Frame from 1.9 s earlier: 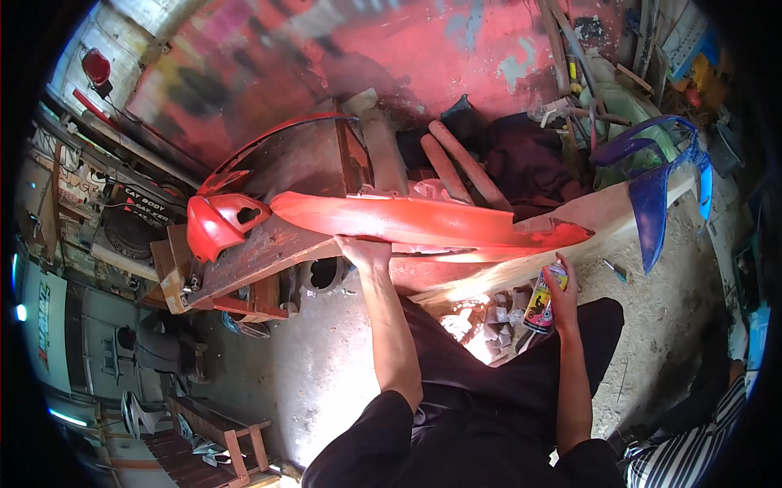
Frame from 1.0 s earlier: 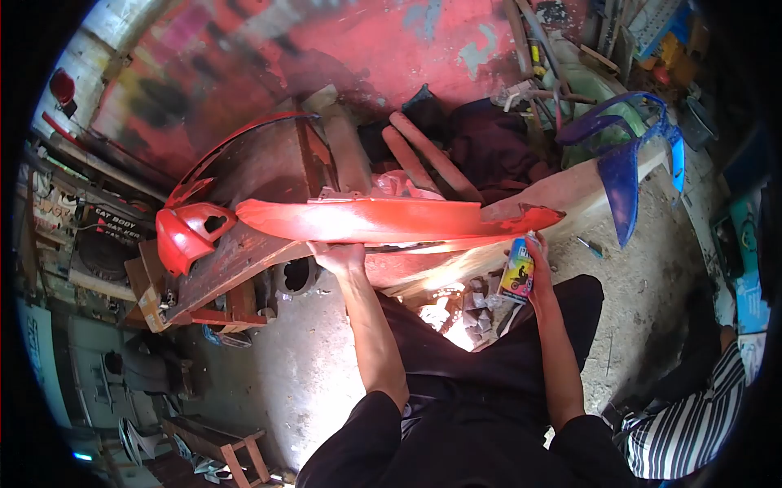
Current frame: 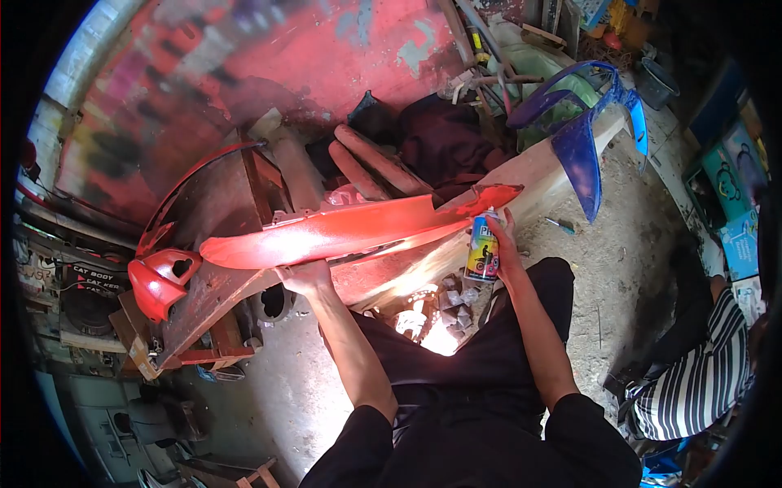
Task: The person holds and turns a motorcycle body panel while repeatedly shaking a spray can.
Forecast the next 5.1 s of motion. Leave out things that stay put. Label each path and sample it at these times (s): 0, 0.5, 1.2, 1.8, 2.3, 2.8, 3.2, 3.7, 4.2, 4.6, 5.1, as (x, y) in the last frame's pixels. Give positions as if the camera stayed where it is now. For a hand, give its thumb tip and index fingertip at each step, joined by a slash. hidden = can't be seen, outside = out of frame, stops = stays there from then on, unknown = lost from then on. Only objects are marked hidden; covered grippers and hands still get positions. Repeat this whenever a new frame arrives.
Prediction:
long red motorcycle body panel: (359, 229) (356, 230) (353, 232) (344, 233) stops
rainbow-colored spray can: (484, 248) (475, 257) (404, 296) (395, 282) (385, 285) (354, 318) (360, 331) (365, 338) (369, 340) (345, 345) (379, 340)
left hand: (274, 258)/(273, 232) (277, 270)/(281, 240) (272, 267)/(288, 239) (388, 292)/(365, 271) (396, 285)/(359, 274) (320, 311)/(345, 288) (325, 322)/(356, 304) (336, 327)/(361, 302) (329, 325)/(337, 292) (304, 334)/(326, 311) (332, 323)/(360, 303)
right hand: (490, 219)/(503, 209) (482, 230)/(491, 221) (383, 301)/(379, 258) (377, 282)/(387, 236) (401, 246)/(406, 223) (416, 235)/(409, 217) (414, 236)/(400, 227) (416, 228)/(394, 228) (420, 228)/(398, 227) stops

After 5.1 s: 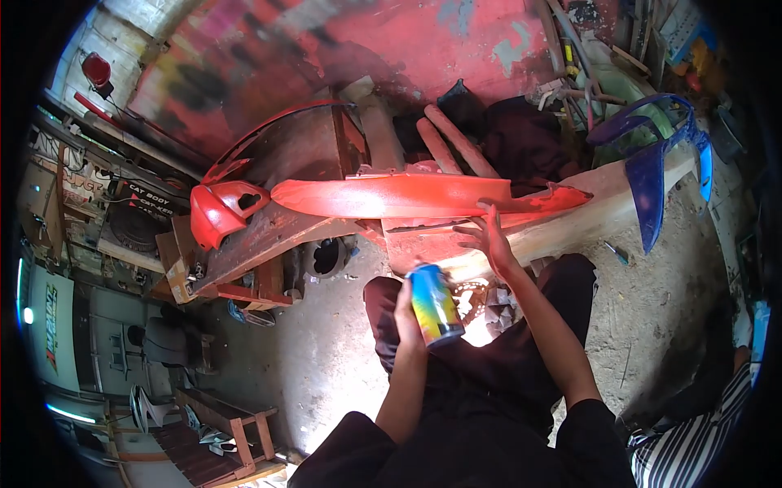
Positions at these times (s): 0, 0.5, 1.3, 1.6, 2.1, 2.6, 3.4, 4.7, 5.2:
rainbow-colored spray can: (434, 305) (421, 311) (436, 308) (350, 288) (373, 298) (372, 295) (323, 305) (366, 307) (393, 305)
left hand: (394, 277)/(425, 265) (411, 284)/(406, 259) (439, 296)/(410, 273) (335, 268)/(309, 260) (362, 278)/(331, 267) (361, 276)/(326, 266) (300, 289)/(281, 289) (361, 296)/(325, 285) (400, 300)/(371, 280)
right hand: (496, 209)/(477, 203) (473, 218)/(466, 222) (485, 209)/(469, 209) (487, 210)/(469, 209) (487, 211)/(470, 209) (487, 210)/(470, 209) (486, 210)/(468, 210) (488, 209)/(470, 219) (466, 226)/(464, 232)

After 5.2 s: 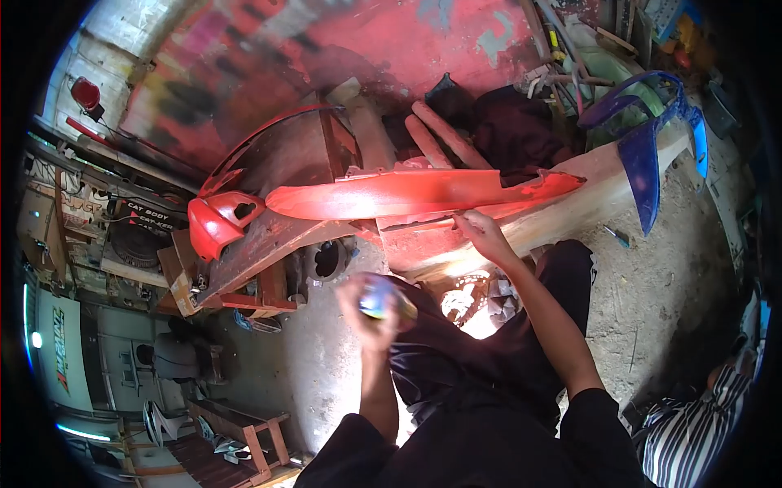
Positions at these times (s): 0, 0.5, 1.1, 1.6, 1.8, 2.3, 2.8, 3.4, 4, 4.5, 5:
long red motorcycle body panel: (422, 195) (423, 195) (423, 195) (420, 195) (417, 195) (401, 197) (396, 194) (404, 195) (410, 196) (415, 196) (417, 196)
rainbow-colored spray can: (386, 303) (414, 289) (377, 291) (359, 298) (296, 300) (267, 302) (267, 310) (341, 309) (354, 305) (385, 303) (410, 301)
left hand: (393, 297)/(362, 279) (426, 284)/(406, 260) (381, 282)/(351, 260) (366, 290)/(335, 273) (269, 284)/(255, 285) (243, 292)/(233, 294) (239, 301)/(230, 302) (323, 289)/(306, 277) (347, 288)/(319, 279) (385, 288)/(354, 275) (422, 295)/(401, 278)

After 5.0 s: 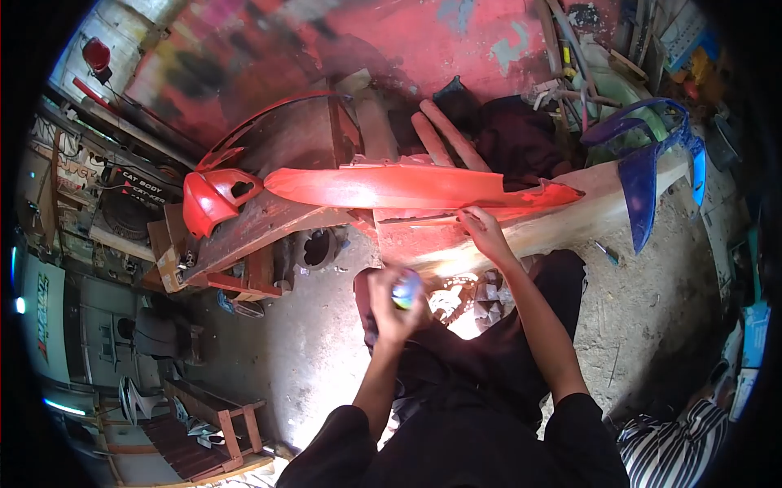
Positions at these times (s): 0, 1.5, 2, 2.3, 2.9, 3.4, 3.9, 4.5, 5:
long red motorcycle body panel: (420, 192) (447, 190) (452, 190) (452, 189) (453, 192) (451, 193) (448, 191) (432, 186) (425, 185)
rainbow-colored spray can: (407, 293) (385, 233) (393, 231) (391, 230) (392, 229) (393, 232) (390, 224) (397, 241) (402, 300)
left hand: (418, 289)/(400, 269) (347, 220)/(368, 203) (352, 218)/(378, 204) (351, 219)/(377, 208) (351, 219)/(380, 208) (358, 213)/(375, 203) (353, 202)/(373, 191) (365, 215)/(350, 207) (381, 269)/(395, 266)
right hand: (461, 214)/(457, 212) (466, 209)/(460, 209) (550, 201)/(534, 211) (586, 225)/(564, 215) (550, 210)/(522, 196) (553, 210)/(521, 197) (557, 206)/(519, 196) (557, 202)/(525, 188) (554, 201)/(523, 188)

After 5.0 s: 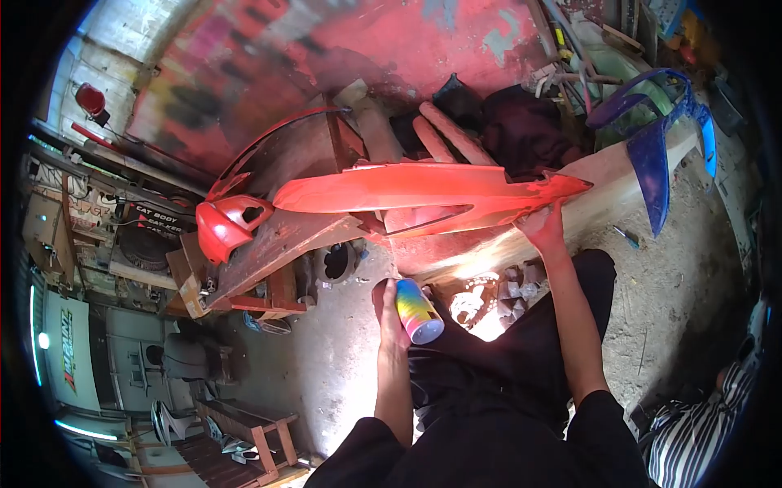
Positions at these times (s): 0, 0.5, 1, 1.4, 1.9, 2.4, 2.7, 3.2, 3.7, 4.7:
rainbow-colored spray can: (417, 311) (336, 299) (289, 297) (341, 300) (324, 301) (317, 298) (343, 300) (352, 291) (369, 278) (376, 283)
left hand: (393, 283)/(407, 277) (307, 289)/(327, 278) (267, 283)/(248, 282) (325, 281)/(301, 272) (305, 283)/(282, 274) (296, 282)/(275, 275) (323, 280)/(305, 270) (334, 268)/(315, 259) (355, 253)/(332, 249) (360, 259)/(334, 257)

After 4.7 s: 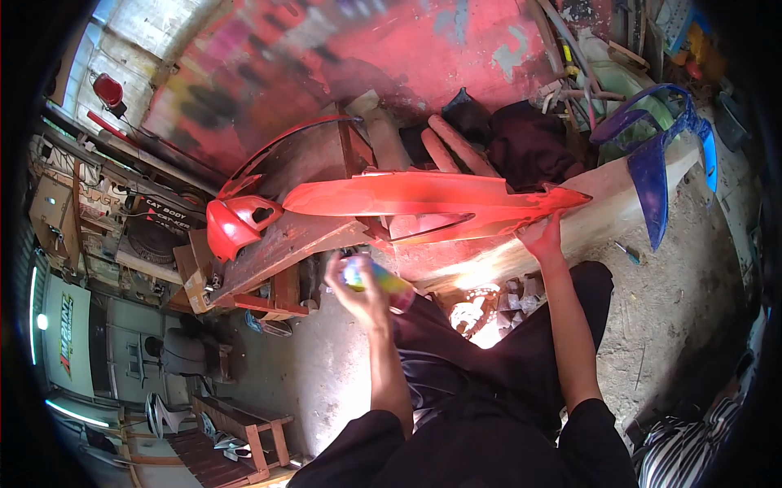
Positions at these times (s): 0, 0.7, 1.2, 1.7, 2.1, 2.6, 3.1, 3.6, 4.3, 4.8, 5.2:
rainbow-colored spray can: (378, 283) (443, 296) (451, 296) (432, 303) (309, 280) (281, 295) (283, 292) (329, 278) (369, 273) (394, 268) (373, 269)
left hand: (364, 260)/(339, 256) (454, 291)/(439, 270) (461, 296)/(448, 275) (443, 293)/(423, 273) (282, 263)/(271, 263) (249, 289)/(248, 290) (253, 289)/(249, 292) (299, 268)/(280, 266) (342, 259)/(327, 253) (371, 251)/(354, 244) (345, 255)/(326, 254)

